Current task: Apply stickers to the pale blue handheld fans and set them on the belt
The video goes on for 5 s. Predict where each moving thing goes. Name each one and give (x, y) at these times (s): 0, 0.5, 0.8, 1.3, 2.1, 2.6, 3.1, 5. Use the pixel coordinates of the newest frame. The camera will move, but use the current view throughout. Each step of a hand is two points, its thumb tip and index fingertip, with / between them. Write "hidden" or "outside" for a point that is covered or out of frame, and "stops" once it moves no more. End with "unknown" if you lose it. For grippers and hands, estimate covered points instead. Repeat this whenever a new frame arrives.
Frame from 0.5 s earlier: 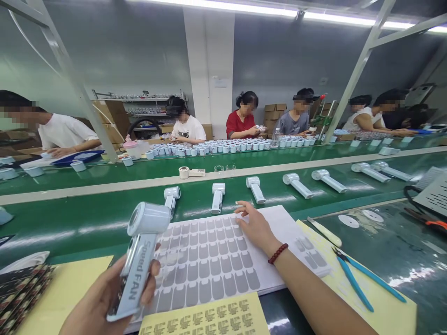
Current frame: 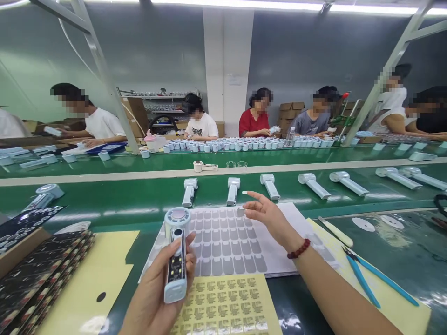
pale blue handheld fan: (177, 253) (186, 272) (182, 277) (182, 275) (199, 288) (214, 299) hidden (184, 187)
grey sticker: (240, 212) (194, 302) (190, 306) (191, 299) (202, 320) hidden hidden hidden
clear printed label sticker: hidden hidden hidden hidden hidden (255, 282) (256, 299) hidden
left hand: (180, 247)/(186, 235) (193, 249)/(193, 250) (191, 250)/(190, 252) (190, 251)/(188, 253) (204, 265)/(206, 261) (234, 300)/(221, 280) unknown
right hand: (241, 210)/(244, 194) (197, 296)/(209, 259) (194, 299)/(204, 265) (194, 298)/(201, 271) (242, 302)/(247, 257) (260, 276)/(261, 283) (258, 290)/(262, 300) (252, 223)/(246, 215)

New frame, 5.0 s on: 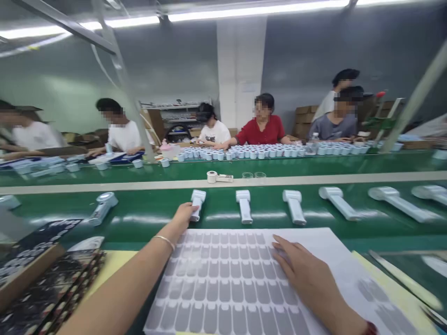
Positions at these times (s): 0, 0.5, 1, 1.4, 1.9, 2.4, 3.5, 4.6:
pale blue handheld fan: (103, 207) (117, 201) (129, 195) (150, 205) (191, 316) hidden outside outside
grey sticker: (269, 239) (269, 239) (269, 239) (276, 247) outside outside outside hidden
right hand: (278, 252)/(269, 239) (283, 260)/(269, 242) (278, 249)/(274, 230) (283, 243)/(283, 225) outside/(259, 302) outside outside/(266, 281) outside

